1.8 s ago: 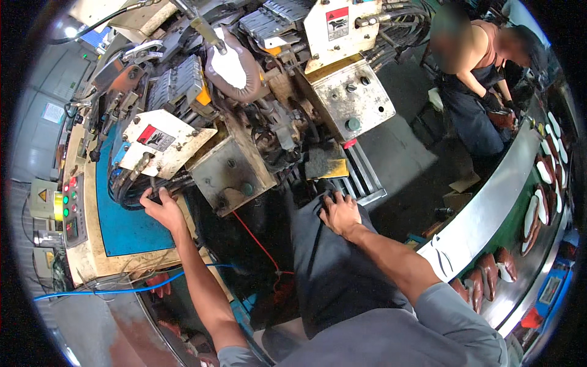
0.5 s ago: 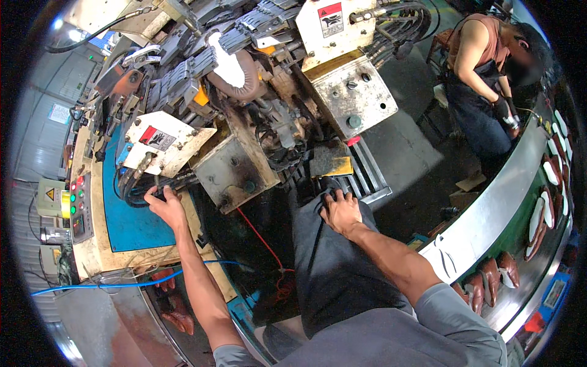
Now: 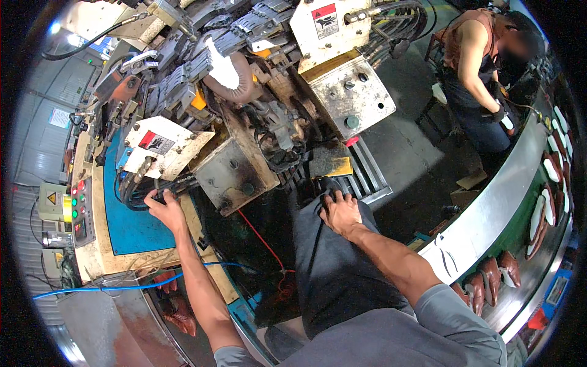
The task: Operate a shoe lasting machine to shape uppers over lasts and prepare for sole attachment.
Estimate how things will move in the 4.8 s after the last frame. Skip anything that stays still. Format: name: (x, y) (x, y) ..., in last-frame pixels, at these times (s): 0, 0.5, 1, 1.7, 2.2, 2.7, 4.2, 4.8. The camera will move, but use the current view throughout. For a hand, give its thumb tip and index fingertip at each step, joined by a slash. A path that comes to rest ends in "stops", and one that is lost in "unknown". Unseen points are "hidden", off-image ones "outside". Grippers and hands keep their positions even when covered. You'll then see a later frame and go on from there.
dark brown shoe on last with white insole: (227, 71) (227, 71) (227, 71) (250, 152) (242, 319) (211, 344) hidden hidden
left hand: (166, 189)/(158, 190) (168, 191)/(153, 190) (208, 156)/(216, 149) (245, 157)/(235, 133) (242, 312)/(221, 306) (234, 343)/(224, 340) (297, 216)/(294, 210) (297, 215)/(295, 211)
right hand: (323, 211)/(328, 198) (323, 211)/(329, 198) (328, 209)/(333, 196) (329, 206)/(334, 191) (334, 201)/(335, 184) (333, 209)/(334, 190) (277, 130)/(281, 108) (275, 131)/(278, 108)

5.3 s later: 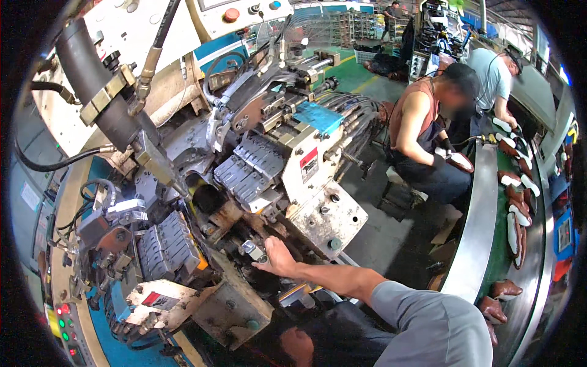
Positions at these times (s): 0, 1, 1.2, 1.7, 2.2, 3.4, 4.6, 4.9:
right hand: (256, 266)/(267, 247) (273, 263)/(265, 240) (262, 264)/(272, 246) (267, 267)/(261, 242) (274, 259)/(266, 241) (262, 257)/(271, 238) (265, 256)/(264, 235) (263, 256)/(271, 238)

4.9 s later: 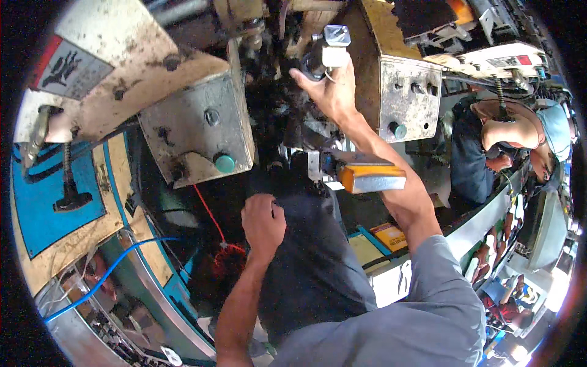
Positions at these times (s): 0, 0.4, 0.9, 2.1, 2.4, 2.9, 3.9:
left hand: (274, 205)/(272, 199) (279, 208)/(278, 195) (314, 203)/(329, 187) (319, 197)/(324, 186) (320, 197)/(326, 190) (320, 196)/(330, 186) (284, 163)/(295, 150)
right hand: (296, 73)/(328, 58) (293, 80)/(320, 55) (299, 85)/(311, 54) (302, 92)/(312, 51) (303, 92)/(314, 62) (305, 78)/(318, 48) (476, 260)/(488, 254)

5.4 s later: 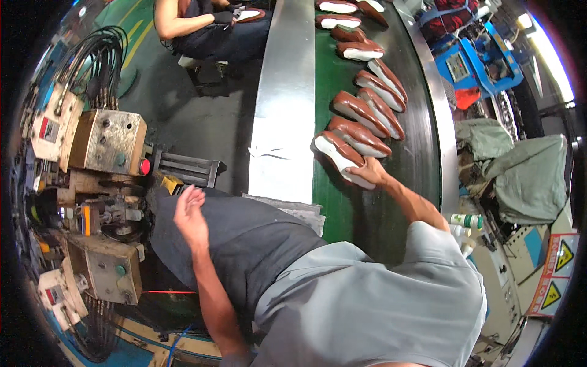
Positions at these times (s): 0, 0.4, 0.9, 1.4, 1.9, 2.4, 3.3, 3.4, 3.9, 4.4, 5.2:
reddish-brown shoe on last with white insole: (344, 160) (227, 193) (186, 247) (191, 239) (178, 244) (175, 241) (59, 235) (60, 231) stops
left hand: (192, 200)/(190, 186) (202, 166)/(190, 149) (152, 239)/(149, 233) (168, 236)/(159, 221) (169, 234)/(164, 234) (155, 237)/(153, 232) (157, 211)/(155, 208) (158, 207)/(159, 205) (165, 246)/(156, 244) (168, 258)/(164, 257) (163, 258)/(159, 257)
right hand: (347, 170)/(354, 152) (258, 203)/(266, 183) (208, 248)/(214, 216) (177, 204)/(177, 201) (217, 246)/(183, 237) (227, 238)/(196, 252) (91, 236)/(67, 243) (92, 236)/(68, 242) (120, 199)/(109, 181) (93, 225)/(88, 218) (96, 223)/(84, 214)

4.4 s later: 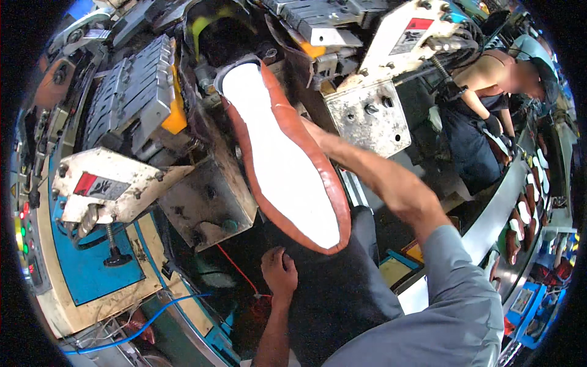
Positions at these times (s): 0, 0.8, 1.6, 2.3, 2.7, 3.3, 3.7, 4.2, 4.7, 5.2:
reddish-brown shoe on last with white insole: (283, 156) (283, 156) (283, 156) (302, 144) (291, 145) (272, 138) (277, 148) (278, 133) (254, 78) (233, 39)
left hand: (290, 254)/(286, 247) (289, 251)/(285, 244) (289, 251)/(286, 245) (294, 244)/(291, 237) (292, 242)/(290, 236) (301, 240)/(298, 233) (322, 233)/(321, 217) (324, 225)/(325, 209) (308, 229)/(304, 212) (317, 225)/(315, 206)
right hand: (270, 141)/(266, 122) (278, 148)/(273, 117) (299, 134)/(297, 119) (278, 71)/(302, 85) (279, 93)/(286, 85) (307, 202)/(305, 171) (295, 218)/(286, 167) (292, 205)/(269, 168) (254, 140)/(237, 94) (224, 85)/(218, 46)

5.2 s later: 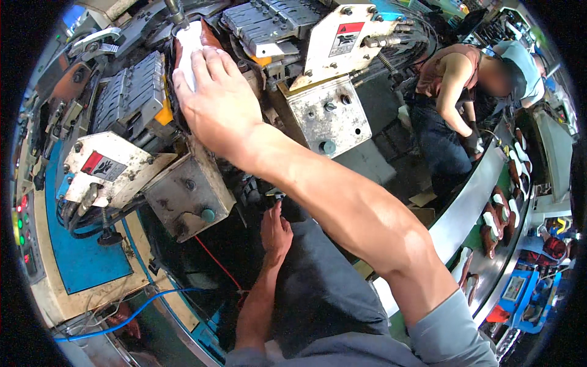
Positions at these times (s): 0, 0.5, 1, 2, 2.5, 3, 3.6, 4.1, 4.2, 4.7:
reddish-brown shoe on last with white insole: (197, 60) (199, 74) (211, 95) (249, 160) stops
reddish-brown shoe on last with white insole: hidden hidden (412, 318) (387, 286) (335, 287) (335, 286) (335, 284) (332, 268) (331, 268) (361, 239)
left hand: (283, 219)/(280, 201) (307, 220)/(304, 208) (289, 206)/(291, 201) (415, 274)/(421, 259) (326, 272)/(326, 260) (330, 264)/(331, 253) (337, 270)/(324, 249) (312, 250)/(311, 239) (311, 251)/(310, 240) (211, 156)/(223, 145)
right hand: (190, 97)/(186, 66) (205, 131)/(195, 96) (430, 329)/(439, 324) (394, 319)/(404, 299) (331, 297)/(344, 258) (333, 291)/(346, 254) (347, 287)/(352, 260) (353, 316)/(338, 310) (354, 315)/(337, 310) (371, 298)/(367, 282)

